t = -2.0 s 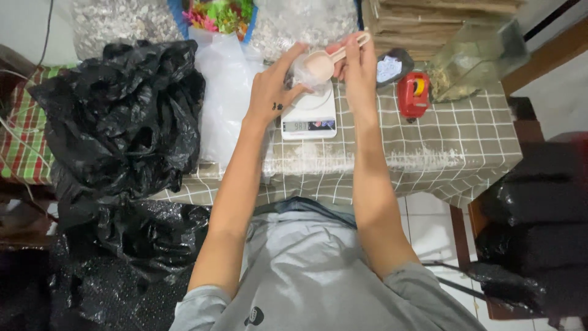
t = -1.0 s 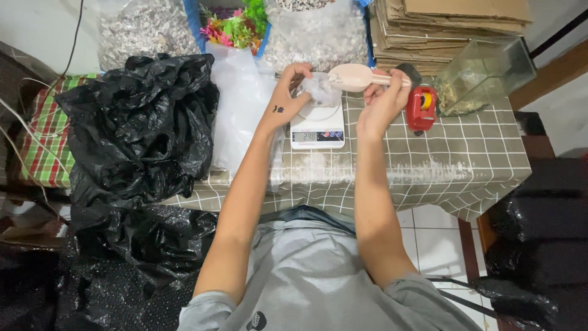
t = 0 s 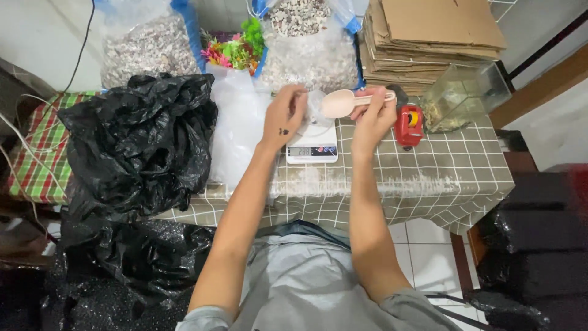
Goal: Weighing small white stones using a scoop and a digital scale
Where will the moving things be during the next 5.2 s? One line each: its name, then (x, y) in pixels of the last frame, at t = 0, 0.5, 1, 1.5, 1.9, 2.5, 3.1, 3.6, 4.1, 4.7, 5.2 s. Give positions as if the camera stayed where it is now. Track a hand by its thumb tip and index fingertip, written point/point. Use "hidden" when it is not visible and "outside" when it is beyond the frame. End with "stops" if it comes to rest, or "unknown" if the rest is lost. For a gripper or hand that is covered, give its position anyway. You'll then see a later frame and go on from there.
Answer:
pale pink plastic scoop: (349, 102) (333, 105) (330, 102) (332, 106) (343, 101) (343, 95) (349, 97) (353, 36) (347, 74) (338, 102) (350, 100)
small clear plastic bag of stones: (315, 109) (315, 112) (314, 110) (316, 109) (327, 104) (321, 105) (314, 111) (314, 103) (316, 103) (312, 108) (319, 109)
left hand: (304, 95)/(306, 89) (307, 101)/(310, 97) (301, 113)/(312, 93) (322, 123)/(317, 85) (322, 115)/(319, 85) (325, 113)/(321, 105) (313, 110)/(312, 98) (296, 94)/(302, 94) (300, 89)/(296, 96) (311, 99)/(308, 97) (303, 108)/(311, 97)
right hand: (384, 89)/(367, 92) (351, 89)/(345, 94) (344, 82)/(337, 85) (345, 94)/(338, 90) (362, 90)/(352, 91) (365, 85)/(360, 87) (384, 91)/(377, 95) (368, 32)/(371, 32) (376, 64)/(368, 60) (360, 89)/(353, 90) (363, 85)/(358, 88)

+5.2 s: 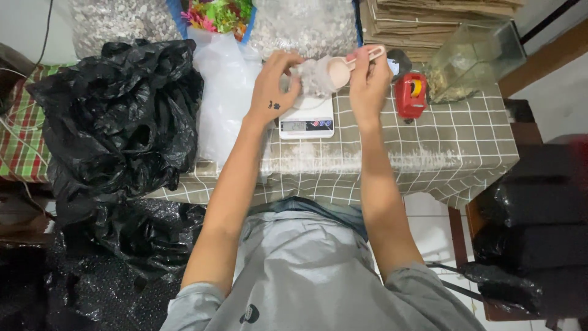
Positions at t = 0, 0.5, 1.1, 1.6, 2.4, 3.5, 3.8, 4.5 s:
pale pink plastic scoop: (347, 67) (342, 54) (343, 59) (344, 64) outside (341, 75) (340, 75) (341, 66)
small clear plastic bag of stones: (312, 78) (314, 73) (314, 73) (314, 71) (304, 76) (301, 83) (306, 81) (309, 82)
left hand: (296, 77)/(304, 65) (317, 85)/(311, 58) (295, 81)/(317, 57) (320, 75)/(320, 66) (277, 52)/(276, 53) (292, 60)/(295, 73) (295, 66)/(297, 65) (298, 71)/(305, 63)
right hand: (362, 50)/(356, 53) (358, 37)/(352, 38) (362, 47)/(353, 52) (369, 54)/(360, 57) outside (373, 65)/(360, 67) (368, 58)/(355, 64) (369, 48)/(355, 55)

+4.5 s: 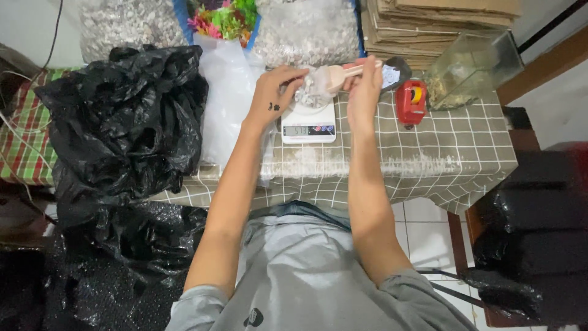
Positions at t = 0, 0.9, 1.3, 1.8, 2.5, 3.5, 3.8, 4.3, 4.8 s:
pale pink plastic scoop: (344, 74) (354, 80) (351, 80) outside (372, 67) (345, 76) (346, 76) (340, 75) (352, 75)
left hand: (302, 78)/(309, 71) (315, 86)/(322, 70) (303, 73)/(302, 81) (285, 62)/(289, 62) (280, 60)/(290, 65) (305, 96)/(312, 63) (326, 109)/(323, 60) (316, 103)/(323, 58) (313, 98)/(316, 79)
right hand: (372, 57)/(357, 63) (389, 68)/(375, 69) (392, 70)/(378, 70) outside (415, 55)/(405, 49) (374, 62)/(364, 63) (376, 61)/(364, 64) (368, 59)/(358, 65) (392, 63)/(379, 67)

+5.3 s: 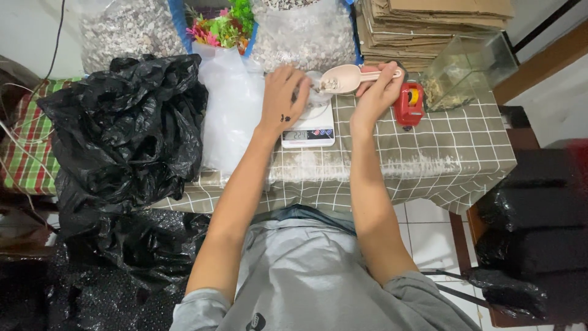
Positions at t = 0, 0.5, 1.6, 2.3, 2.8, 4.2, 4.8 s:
pale pink plastic scoop: (352, 78) (363, 68) (376, 72) (341, 80) (339, 82) outside (365, 69)
left hand: (307, 81)/(307, 87) (310, 73)/(312, 69) (263, 60)/(270, 56) (304, 115)/(312, 76) (305, 100)/(312, 70) (258, 63)/(263, 56) (254, 60)/(263, 58)
right hand: (395, 66)/(380, 70) (411, 63)/(396, 64) (419, 68)/(406, 60) (370, 67)/(359, 66) (371, 60)/(357, 63) outside (410, 66)/(398, 58)

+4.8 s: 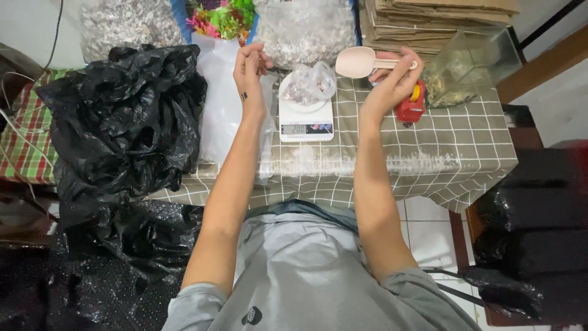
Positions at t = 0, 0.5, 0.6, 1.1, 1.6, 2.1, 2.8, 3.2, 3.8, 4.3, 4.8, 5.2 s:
pale pink plastic scoop: (367, 63) (347, 77) (346, 76) (337, 75) (339, 75) (339, 75) (355, 41) outside (366, 68) (340, 74) (335, 74) (331, 71)
left hand: (254, 52)/(263, 50) (282, 78)/(292, 70) (288, 87)/(296, 81) (289, 89)/(300, 74) (297, 87)/(308, 73) (294, 93)/(324, 68) (271, 54)/(283, 68) (243, 48)/(264, 60) (252, 50)/(271, 54) (307, 77)/(309, 78) (308, 64)/(306, 64) (309, 63)/(303, 59)
right hand: (412, 60)/(400, 52) (388, 60)/(376, 57) (379, 61)/(367, 59) (364, 59)/(354, 64) (369, 56)/(357, 62) (368, 59)/(359, 64) (395, 35)/(385, 33) outside (413, 60)/(393, 62) (366, 58)/(358, 64) (347, 62)/(350, 68) (341, 61)/(339, 65)

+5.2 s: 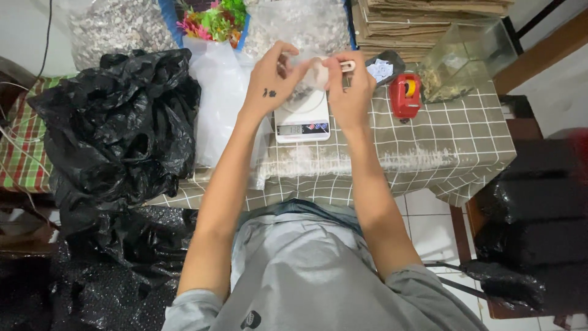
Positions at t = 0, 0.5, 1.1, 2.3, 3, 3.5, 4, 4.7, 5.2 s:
pale pink plastic scoop: (325, 71) (340, 72) (334, 68) (344, 65) outside (358, 59) (337, 69) (325, 70) (344, 63)
left hand: (303, 63)/(297, 59) (301, 103)/(300, 63) (300, 99)/(306, 64) (293, 65)/(298, 57) (279, 71)/(283, 58) (265, 62)/(273, 58) (294, 105)/(309, 81) (294, 94)/(290, 92) (284, 73)/(285, 74)
right hand: (335, 60)/(333, 64) (359, 53)/(353, 60) (354, 45)/(347, 53) (379, 54)/(368, 59) outside (403, 43)/(392, 36) (372, 47)/(363, 44) (354, 42)/(344, 49) (384, 44)/(371, 47)

